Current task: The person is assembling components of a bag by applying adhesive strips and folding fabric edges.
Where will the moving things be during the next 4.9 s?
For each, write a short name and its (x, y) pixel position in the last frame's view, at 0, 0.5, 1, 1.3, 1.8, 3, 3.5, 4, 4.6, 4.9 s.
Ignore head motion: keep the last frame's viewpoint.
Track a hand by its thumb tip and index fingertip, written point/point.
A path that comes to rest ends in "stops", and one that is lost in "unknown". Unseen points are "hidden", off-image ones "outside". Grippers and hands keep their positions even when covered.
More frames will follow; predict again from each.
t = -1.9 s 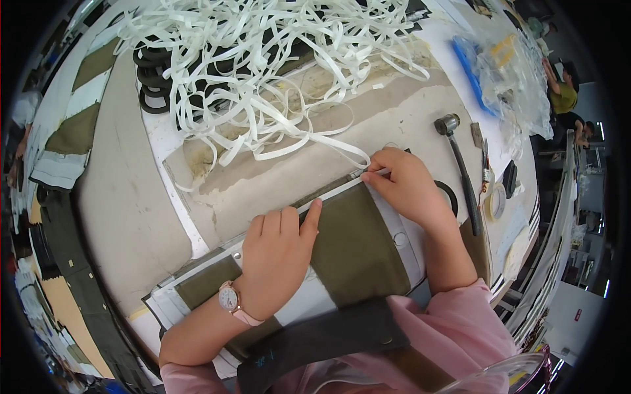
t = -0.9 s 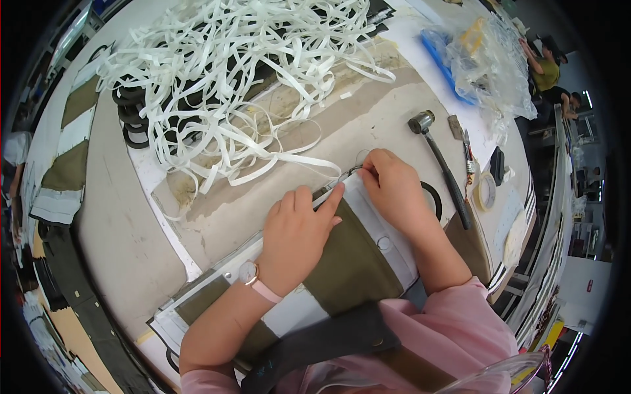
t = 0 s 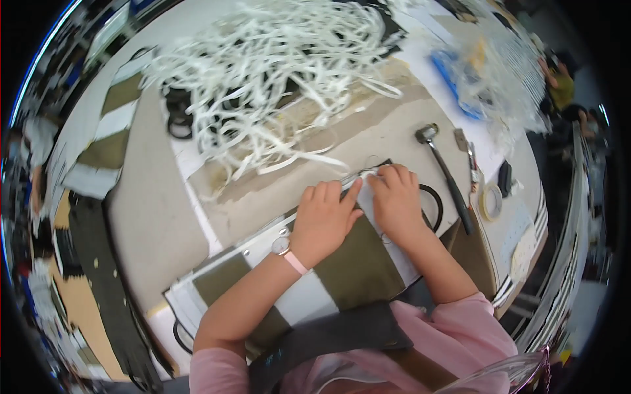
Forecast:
olive and white striped bag panel: (294, 276) (307, 285) (278, 301) (262, 297) (256, 298) (255, 298) stops
left hand: (355, 217)/(357, 186) (255, 324)/(235, 301) (220, 309)/(202, 291) (219, 308)/(206, 292) (215, 311)/(206, 294) (218, 311)/(204, 290) (215, 312)/(203, 292) (213, 313)/(200, 291) (212, 310)/(196, 290) (211, 312)/(198, 296)
right hand: (378, 197)/(372, 179) (392, 188)/(384, 174) (216, 279)/(207, 279) (214, 281)/(208, 280) (219, 283)/(205, 280) (214, 280)/(203, 276) (216, 283)/(205, 280) (221, 287)/(206, 283) (211, 279)/(200, 277) (207, 279)/(194, 278)

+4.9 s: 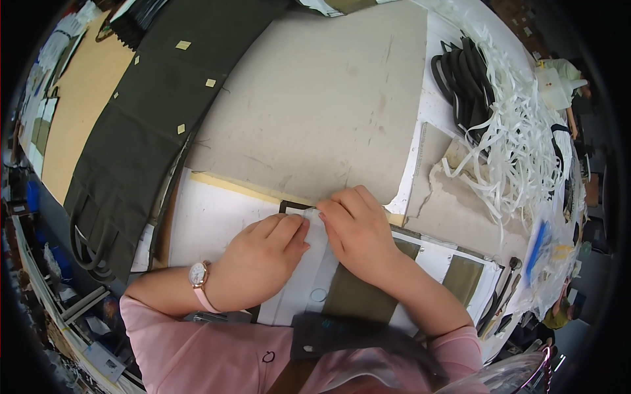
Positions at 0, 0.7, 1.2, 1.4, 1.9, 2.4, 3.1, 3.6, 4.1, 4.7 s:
left hand: (300, 254)/(304, 226) (291, 227)/(293, 216) (291, 224)/(301, 204) (290, 225)/(299, 208) (282, 233)/(295, 213) (289, 242)/(304, 214) (291, 241)/(305, 211) (281, 240)/(307, 215) (287, 246)/(312, 217) (304, 255)/(330, 223)
right hand: (331, 218)/(324, 206) (336, 223)/(323, 210) (331, 229)/(317, 212) (331, 229)/(315, 212) (328, 230)/(311, 213) (348, 231)/(336, 216) (341, 233)/(329, 216) (334, 240)/(323, 220) (350, 229)/(341, 213) (346, 226)/(343, 218)

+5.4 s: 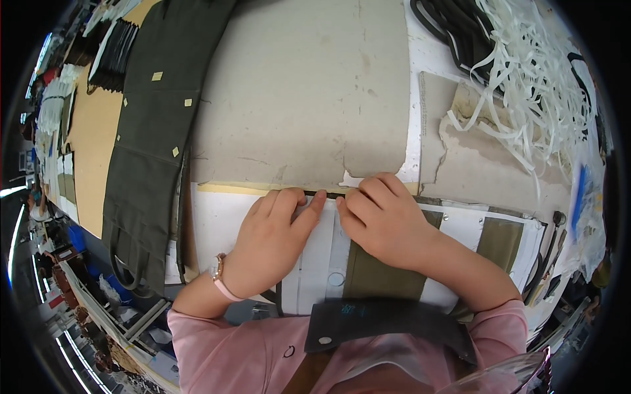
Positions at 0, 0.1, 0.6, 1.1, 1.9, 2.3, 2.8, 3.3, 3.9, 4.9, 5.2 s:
olive and white striped bag panel: (454, 258) (455, 258) (451, 266) (445, 270) (446, 267) (448, 264) (450, 268) (447, 268) stops
left hand: (306, 227)/(321, 196) (305, 222)/(319, 191) (328, 239)/(330, 202) (338, 239)/(346, 208) (336, 240)/(347, 214) (333, 239)/(340, 213) (356, 250)/(368, 225) (364, 248)/(377, 220) (356, 248)/(360, 217) (365, 248)/(379, 216) (364, 248)/(380, 214)
right hand: (357, 218)/(343, 208) (354, 219)/(344, 207) (374, 201)/(369, 195) (357, 204)/(356, 201) (369, 233)/(364, 223) (370, 229)/(359, 214) (392, 225)/(391, 215) (404, 221)/(403, 211) (407, 222)/(404, 218) (418, 228)/(411, 219) (420, 219)/(414, 211)

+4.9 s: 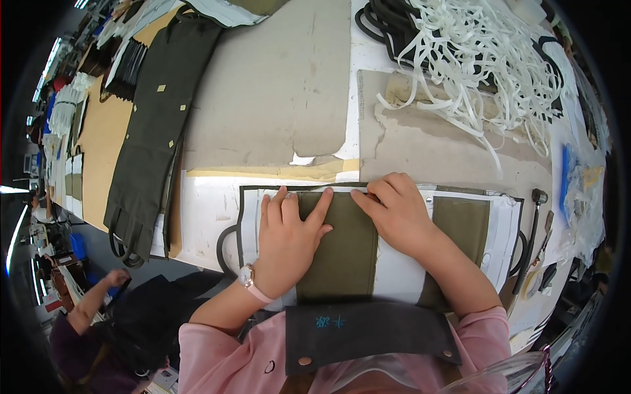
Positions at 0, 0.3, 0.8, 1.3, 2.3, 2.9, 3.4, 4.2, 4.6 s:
olive and white striped bag panel: (403, 247) (403, 248) (402, 246) (402, 246) (401, 250) (399, 249) (394, 249) (390, 257) (392, 260)
left hand: (323, 227)/(330, 193) (322, 227)/(330, 191) (319, 228)/(321, 195) (313, 226)/(315, 193) (334, 223)/(348, 193) (313, 214)/(312, 185) (337, 211)/(324, 177) (350, 209)/(354, 183) (365, 216)/(366, 189)
right hand: (370, 206)/(361, 196) (371, 197)/(362, 187) (361, 198)/(351, 192) (355, 207)/(344, 197) (370, 199)/(367, 193) (362, 203)/(350, 193) (363, 195)/(345, 188) (374, 208)/(365, 206) (401, 201)/(405, 194)

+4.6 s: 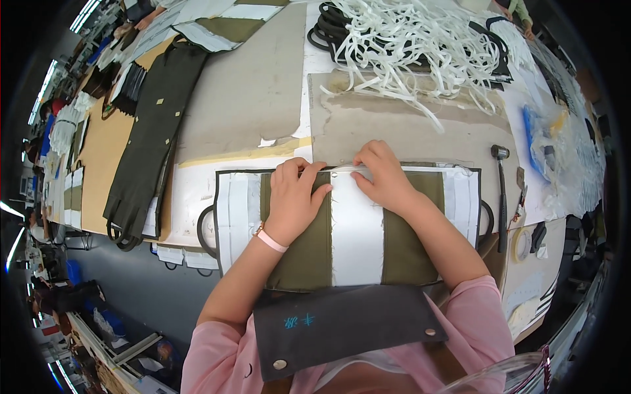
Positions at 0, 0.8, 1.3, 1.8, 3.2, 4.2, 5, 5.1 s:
left hand: (326, 188)/(322, 163) (325, 188)/(335, 172) (323, 187)/(332, 172) (356, 207)/(354, 174) (356, 190)/(365, 171) (374, 198)/(390, 176) (383, 209)/(396, 178) (383, 210)/(398, 179)
right hand: (357, 172)/(357, 163) (357, 172)/(350, 170) (357, 182)/(341, 176) (378, 176)/(371, 171) (385, 184)/(379, 177) (405, 179)/(401, 170) (419, 184)/(418, 172) (420, 184)/(418, 171)

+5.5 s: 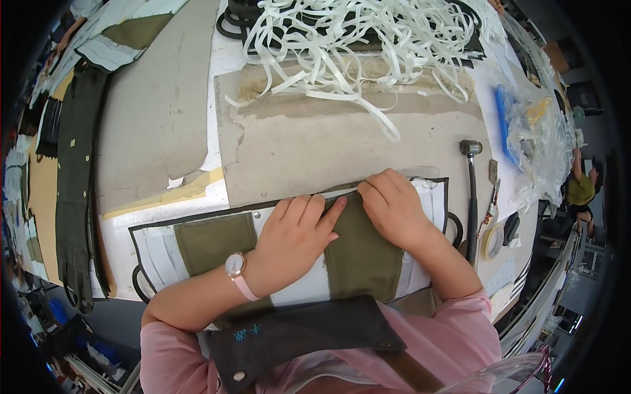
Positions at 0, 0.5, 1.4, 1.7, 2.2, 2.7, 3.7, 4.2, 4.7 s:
left hand: (329, 241)/(342, 202) (326, 248)/(334, 205) (330, 242)/(337, 198) (323, 237)/(329, 200) (309, 219)/(323, 202) (344, 243)/(354, 197) (343, 243)/(355, 198) (337, 240)/(346, 197) (326, 236)/(333, 199)
right hand: (368, 200)/(361, 188) (382, 199)/(378, 189) (356, 191)/(349, 175) (346, 197)/(335, 189) (347, 215)/(344, 206) (374, 207)/(371, 192) (375, 202)/(373, 192) (369, 191)/(365, 182) (369, 200)/(362, 198)

